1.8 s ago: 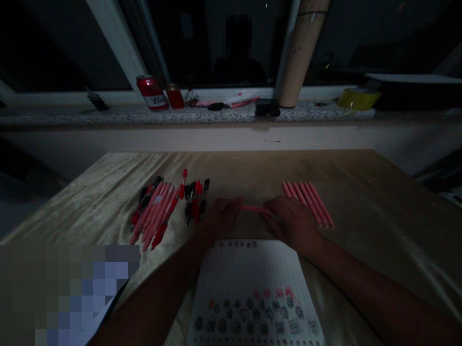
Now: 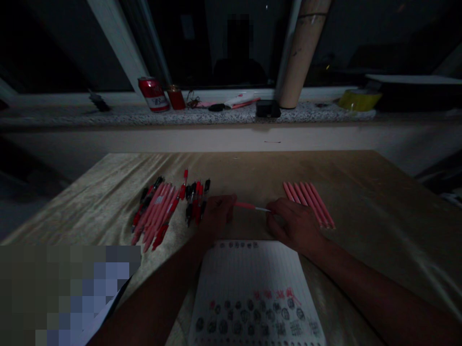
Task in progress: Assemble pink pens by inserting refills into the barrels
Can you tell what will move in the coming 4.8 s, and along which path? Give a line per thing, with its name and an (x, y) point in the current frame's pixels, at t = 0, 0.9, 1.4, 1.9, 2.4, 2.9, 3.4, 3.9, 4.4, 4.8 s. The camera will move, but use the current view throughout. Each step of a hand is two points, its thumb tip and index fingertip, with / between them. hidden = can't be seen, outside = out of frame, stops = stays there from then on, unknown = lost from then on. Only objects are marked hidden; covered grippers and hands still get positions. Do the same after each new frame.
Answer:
pink pen barrel: (240, 205) (228, 198) (244, 203) (247, 205) (249, 206) (251, 207) (251, 207) (250, 207) stops
thin white pen refill: (263, 210) (266, 206) (264, 206) (261, 209) (261, 210) (260, 214) (257, 214) (257, 214) (256, 213) (253, 217)
left hand: (235, 196)/(228, 214) (221, 193)/(217, 206) (243, 204)/(239, 206) (246, 210)/(248, 204) (244, 213)/(244, 209) (251, 217)/(258, 207) (250, 218)/(256, 207) (249, 217)/(257, 207) (243, 217)/(244, 212) (239, 221)/(241, 215)

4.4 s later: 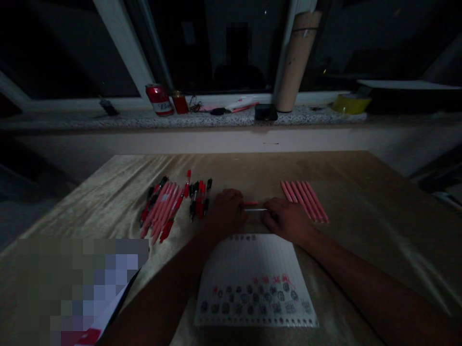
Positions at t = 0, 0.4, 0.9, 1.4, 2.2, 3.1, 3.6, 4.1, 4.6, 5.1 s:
thin white pen refill: (256, 210) (253, 214) (250, 218) stops
small pink pen tip: hidden hidden hidden hidden (262, 205) (274, 204) (261, 203) (260, 206) (255, 209) hidden
left hand: (243, 213)/(244, 208) (240, 217)/(241, 211) (241, 220)/(242, 202) (241, 220)/(244, 201) (239, 219)/(245, 205) (228, 198)/(231, 193) (239, 208)/(241, 205) (243, 210)/(244, 208) (238, 208)/(240, 210) (235, 207)/(235, 209)
right hand: (267, 215)/(263, 211) (271, 210)/(269, 204) (261, 207)/(255, 195) (259, 214)/(256, 208) (270, 209)/(263, 204) (294, 188)/(280, 182) (268, 206)/(258, 199) (270, 209)/(260, 208) (263, 212)/(256, 212) (261, 215)/(253, 212)

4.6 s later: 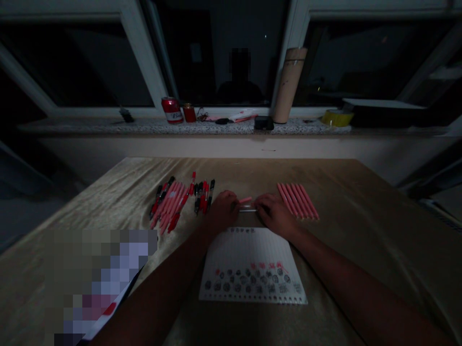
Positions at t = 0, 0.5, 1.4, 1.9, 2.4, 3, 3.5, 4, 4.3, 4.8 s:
left hand: (238, 205)/(240, 207) (236, 204)/(236, 205) (240, 206)/(240, 206) (240, 206)/(240, 206) (241, 204)/(241, 205) (243, 207)/(245, 205) (245, 210)/(249, 202) (248, 207)/(249, 205) (240, 197)/(240, 200) (236, 208)/(236, 209)
right hand: (260, 208)/(254, 208) (258, 210)/(252, 208) (255, 216)/(247, 207) (259, 206)/(255, 205) stops

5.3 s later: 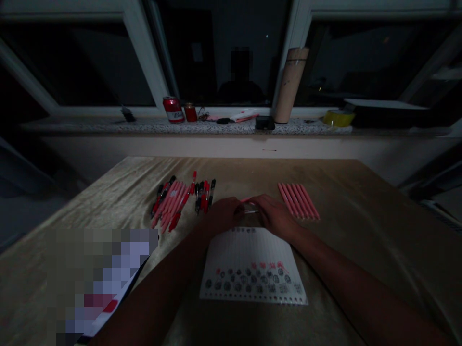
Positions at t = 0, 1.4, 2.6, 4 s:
left hand: (244, 213)/(242, 213) (244, 207)/(243, 205) (245, 206)/(244, 207) (250, 202)/(248, 203)
right hand: (260, 210)/(248, 203) (257, 207)/(250, 201) (265, 198)/(264, 189) (258, 209)/(248, 202)

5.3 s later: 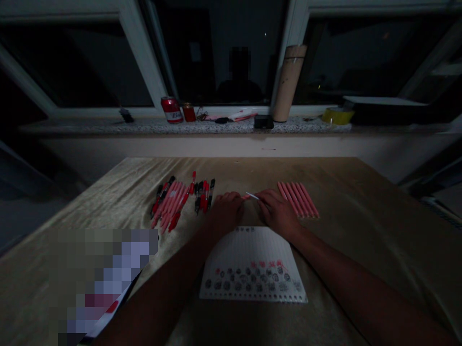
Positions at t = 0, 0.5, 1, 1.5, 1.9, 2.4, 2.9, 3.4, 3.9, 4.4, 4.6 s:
pink pen barrel: (244, 198) (243, 197) (243, 199) (243, 199) (243, 200) (245, 200) (245, 199) (241, 200) (241, 190) (237, 173) (241, 176)
thin white pen refill: (253, 196) (254, 196) (253, 198) (253, 199) (253, 200) (252, 203) (251, 201) (258, 190) (264, 191) (261, 189) (258, 194)
left hand: (243, 207)/(248, 200) (242, 203)/(243, 202) (240, 205)/(240, 203) (242, 199)/(240, 201) (242, 199)/(240, 200) (245, 202)/(243, 203) (241, 196)/(243, 198) (240, 202)/(237, 200) (237, 193)/(236, 190) (231, 173)/(230, 167) (232, 175)/(233, 170)
right hand: (261, 203)/(253, 198) (261, 203)/(253, 198) (262, 205)/(255, 201) (263, 206)/(255, 202) (262, 206)/(255, 203) (260, 208)/(253, 206) (258, 208)/(248, 202) (262, 200)/(261, 186) (261, 200)/(265, 186) (258, 203)/(256, 196) (256, 205)/(253, 199)

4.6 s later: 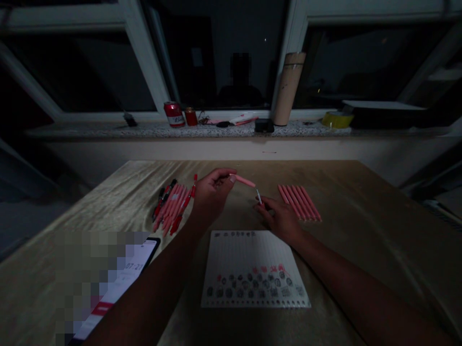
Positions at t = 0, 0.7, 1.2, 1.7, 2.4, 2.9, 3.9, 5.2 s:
pink pen barrel: (243, 180) (244, 184) (244, 190) (252, 196) (253, 203) (253, 204) (251, 202) (241, 195)
thin white pen refill: (259, 197) (259, 198) (256, 201) hidden hidden hidden (262, 208) (260, 198)
left hand: (234, 178)/(235, 174) (235, 182)/(237, 179) (237, 186)/(239, 184) (244, 192)/(245, 190) (246, 196)/(247, 201) (245, 198)/(248, 201) (245, 198)/(250, 201) (229, 191)/(230, 192)
right hand: (258, 209)/(255, 202) (258, 209)/(254, 203) (259, 208)/(252, 201) (258, 207)/(256, 194) (258, 211)/(259, 210) (258, 212)/(259, 212) (258, 212)/(259, 210) (262, 203)/(262, 198)

